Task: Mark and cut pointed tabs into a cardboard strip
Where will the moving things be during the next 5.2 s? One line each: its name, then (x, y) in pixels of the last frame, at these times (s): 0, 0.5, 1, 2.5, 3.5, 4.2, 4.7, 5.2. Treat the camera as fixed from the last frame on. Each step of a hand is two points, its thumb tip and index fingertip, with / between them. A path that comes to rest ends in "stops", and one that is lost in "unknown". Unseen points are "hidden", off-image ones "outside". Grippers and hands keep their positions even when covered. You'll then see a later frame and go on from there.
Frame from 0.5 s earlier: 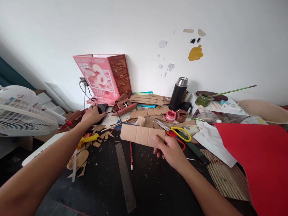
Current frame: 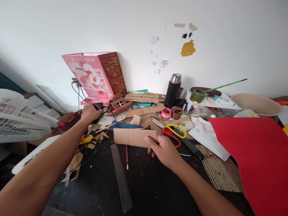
creased cardboard strip: (135, 137) (133, 139) (133, 140) (137, 122) (120, 113) stops
red pencil: (127, 155) (127, 155) (127, 155) (127, 155) (127, 155) (128, 146) (131, 146) (139, 144)
left hand: (103, 109)/(92, 106) (91, 118)/(91, 119) (99, 102)/(95, 104) (132, 117)/(131, 120) (120, 110)/(117, 115) stops
right hand: (144, 137)/(150, 152) (143, 139)/(149, 153) (143, 141)/(148, 154) (150, 129)/(152, 142) (150, 129)/(145, 140) (123, 169)/(127, 159) (123, 174)/(127, 158) (141, 150)/(142, 149)

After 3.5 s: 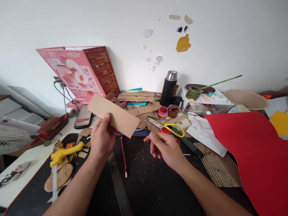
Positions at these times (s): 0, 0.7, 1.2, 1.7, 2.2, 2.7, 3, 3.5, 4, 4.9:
red pencil: (124, 156) (126, 151) (128, 150) (137, 148) (136, 143) (138, 144) stops
scissors with red and yellow handles: (168, 128) (168, 128) (168, 128) (168, 128) (168, 128) (168, 128) (168, 128) (158, 127) (162, 129) (159, 129)
right hand: (148, 132)/(144, 143) (121, 177)/(125, 165) (121, 182)/(125, 164) (139, 153)/(140, 152) (140, 156)/(138, 154) (135, 160)/(136, 161) (113, 202)/(123, 181) (157, 131)/(158, 126) (168, 134)/(164, 130) (155, 132)/(154, 125)

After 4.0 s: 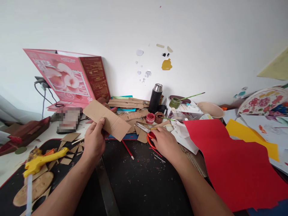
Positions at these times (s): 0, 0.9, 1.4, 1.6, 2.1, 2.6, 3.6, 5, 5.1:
creased cardboard strip: (107, 120) (105, 120) (121, 130) (125, 134) (105, 119) (105, 121) (128, 135) (125, 122) (128, 124)
scissors with red and yellow handles: (149, 133) (147, 132) (140, 152) (141, 157) (139, 150) (140, 148) (146, 147) (148, 143) (148, 143)
left hand: (105, 118)/(104, 120) (104, 117)/(102, 121) (119, 125)/(121, 125) (122, 126)/(124, 128) (105, 117)/(102, 120) (103, 117)/(103, 115) (127, 129)/(130, 129) (127, 128)/(126, 134) (129, 130)/(128, 135)
right hand: (154, 138)/(150, 134) (143, 134)/(142, 129) (134, 146)/(131, 141) (129, 150)/(127, 149) (136, 142)/(128, 145) (149, 137)/(126, 139) (134, 142)/(134, 144) (139, 134)/(138, 135) (138, 135)/(137, 135)

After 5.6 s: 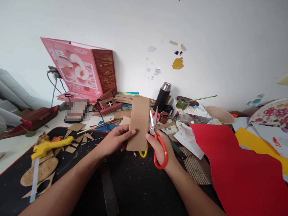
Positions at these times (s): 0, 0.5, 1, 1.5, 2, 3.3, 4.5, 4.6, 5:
creased cardboard strip: (139, 124) (138, 126) (112, 107) (112, 107) (105, 105) (109, 106) stops
scissors with red and yellow handles: (154, 141) (155, 140) (150, 144) (147, 147) (143, 152) (140, 154) stops
left hand: (139, 131)/(137, 136) (139, 131)/(135, 137) (115, 110)/(112, 116) (116, 113)/(114, 116) (113, 111)/(108, 117) (118, 116)/(113, 112) stops
right hand: (144, 134)/(143, 135) (144, 134)/(145, 135) (141, 134)/(139, 137) (135, 141)/(136, 140) (130, 148)/(131, 147) (129, 152)/(128, 152) stops

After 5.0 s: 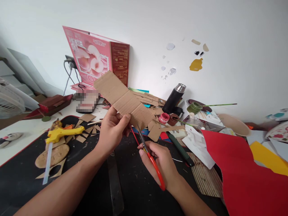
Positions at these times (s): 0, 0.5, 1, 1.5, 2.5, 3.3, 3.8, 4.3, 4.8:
right hand: (141, 151)/(138, 151) (141, 149)/(139, 152) (142, 149)/(139, 152) (143, 149)/(141, 156) (144, 150)/(144, 157) (137, 153)/(138, 151) (137, 152)/(137, 149) (136, 150)/(139, 151) (139, 148)/(146, 156)

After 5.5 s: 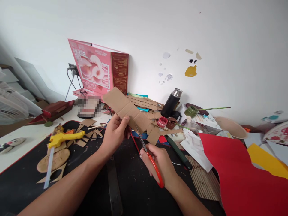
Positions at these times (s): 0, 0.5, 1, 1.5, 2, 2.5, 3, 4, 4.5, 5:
right hand: (138, 151)/(142, 158) (133, 156)/(137, 153) (133, 165)/(135, 151) (134, 164)/(135, 151) (134, 168)/(135, 152) (132, 169)/(135, 151) (133, 168)/(136, 151) (135, 153)/(141, 158) (137, 152)/(144, 160) (137, 154)/(140, 158)

